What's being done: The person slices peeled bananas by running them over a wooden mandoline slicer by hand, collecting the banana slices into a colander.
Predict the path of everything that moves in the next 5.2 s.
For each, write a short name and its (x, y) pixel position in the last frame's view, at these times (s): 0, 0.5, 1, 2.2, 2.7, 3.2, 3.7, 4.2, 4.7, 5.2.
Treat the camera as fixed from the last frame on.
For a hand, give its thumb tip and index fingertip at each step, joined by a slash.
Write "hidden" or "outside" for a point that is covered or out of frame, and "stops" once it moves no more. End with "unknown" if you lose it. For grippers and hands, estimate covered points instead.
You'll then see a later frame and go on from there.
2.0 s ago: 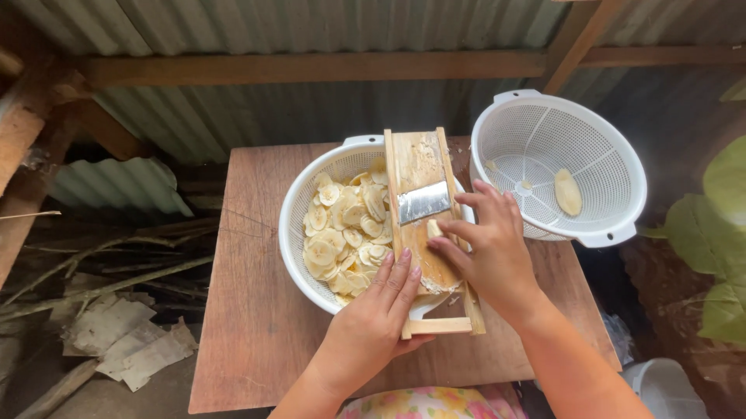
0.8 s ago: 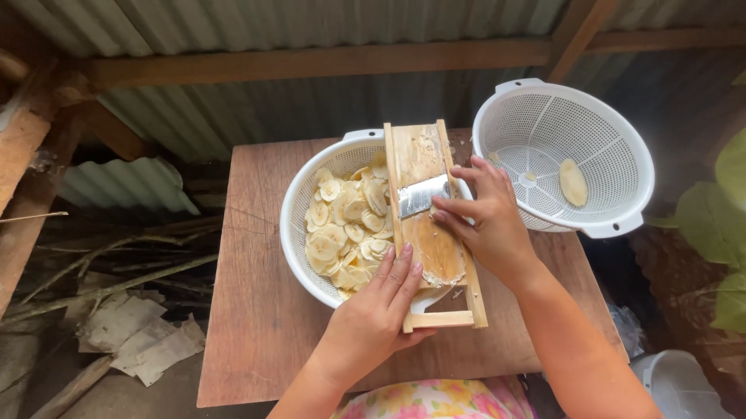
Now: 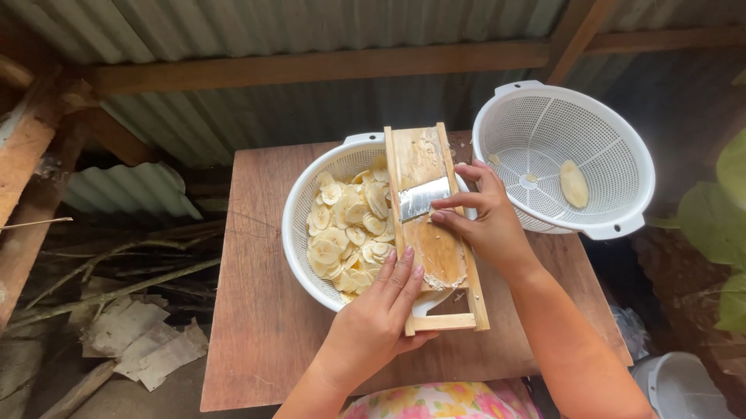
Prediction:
peeled banana: (574, 184) (574, 184) (574, 184) (574, 184) (491, 179) (517, 167) (432, 268) (422, 212) (406, 190) (412, 213)
left hand: (428, 335)/(416, 268) (428, 333)/(414, 267) (429, 334)/(415, 268) (430, 329)/(414, 266) (430, 332)/(415, 268) (428, 326)/(410, 263) (425, 329)/(404, 261) stops
right hand: (435, 221)/(434, 206) (439, 229)/(439, 215) (432, 190)/(437, 183) (556, 159)/(560, 148) (494, 197)/(473, 162) (536, 162)/(527, 134) (448, 273)/(454, 246) (432, 209)/(432, 188) (415, 188)/(421, 169) (429, 214)/(433, 198)

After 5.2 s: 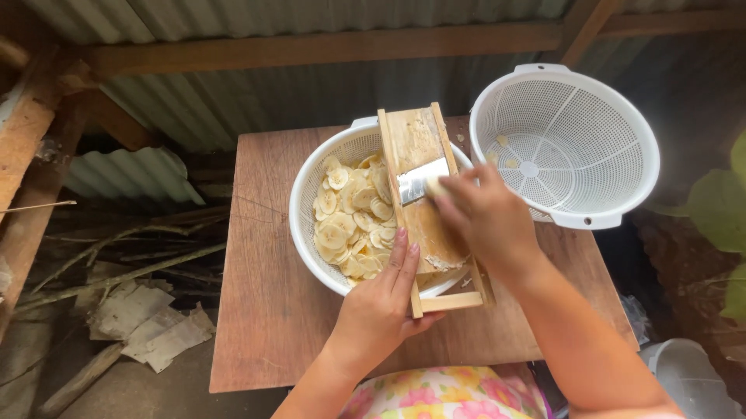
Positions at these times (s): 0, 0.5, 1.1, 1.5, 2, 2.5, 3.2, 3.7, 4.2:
peeled banana: (438, 187) (451, 239) (449, 243) (433, 168) (429, 154) (438, 200) (436, 192) (446, 230) (437, 198)
right hand: (439, 199)/(443, 183) (457, 253)/(456, 232) (451, 259)/(451, 234) (426, 174)/(434, 164) (421, 160)/(429, 150) (443, 216)/(443, 200) (437, 203)/(448, 200) (450, 249)/(452, 232) (447, 220)/(445, 197)

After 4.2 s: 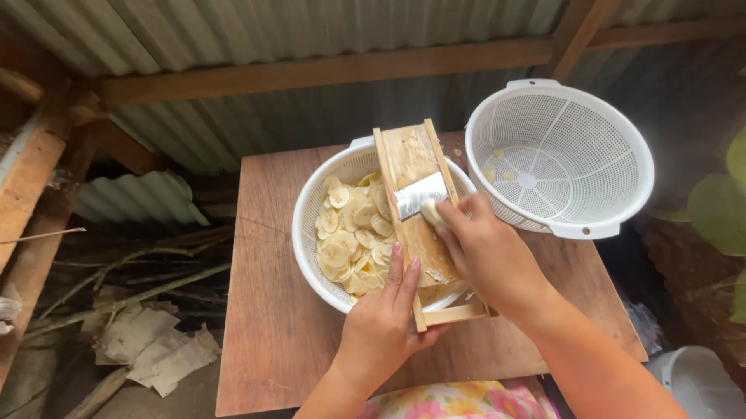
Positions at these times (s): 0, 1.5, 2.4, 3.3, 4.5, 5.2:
peeled banana: (431, 212) (426, 169) (427, 190) (442, 242) (432, 224) (441, 247)
right hand: (442, 233)/(439, 210) (427, 181)/(430, 166) (428, 202)/(433, 190) (451, 261)/(451, 239) (439, 243)/(445, 229) (450, 265)/(447, 243)

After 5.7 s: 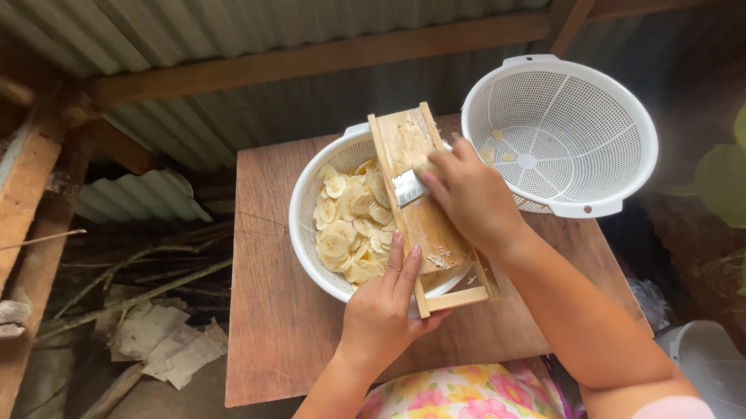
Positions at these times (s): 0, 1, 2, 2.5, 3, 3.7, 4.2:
peeled banana: (424, 169) (432, 207) (419, 145) (428, 182) (439, 227) (434, 214) (421, 147)
right hand: (422, 177)/(432, 168) (438, 223)/(443, 211) (416, 149)/(424, 141) (431, 191)/(438, 183) (447, 243)/(446, 225) (444, 235)/(439, 217) (420, 153)/(424, 143)

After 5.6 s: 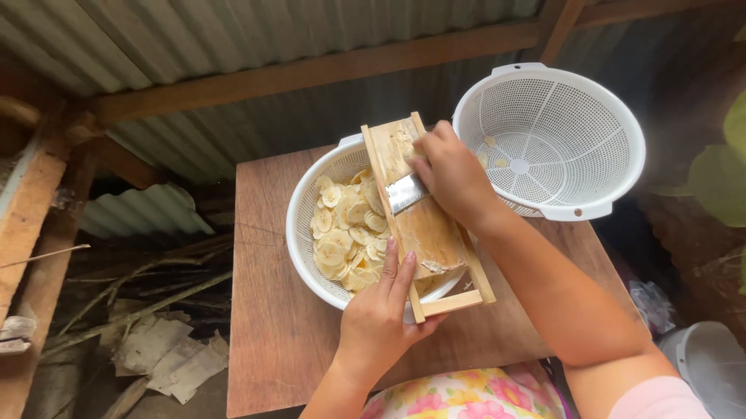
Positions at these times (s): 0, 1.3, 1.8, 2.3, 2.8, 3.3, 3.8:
peeled banana: (413, 157) (427, 232) (417, 198) (410, 156) (429, 228) (415, 184) (416, 178)
right hand: (411, 161)/(416, 151) (437, 247)/(434, 227) (424, 210)/(425, 194) (408, 160)/(411, 149) (438, 243)/(435, 222) (418, 193)/(420, 178) (409, 181)/(410, 169)

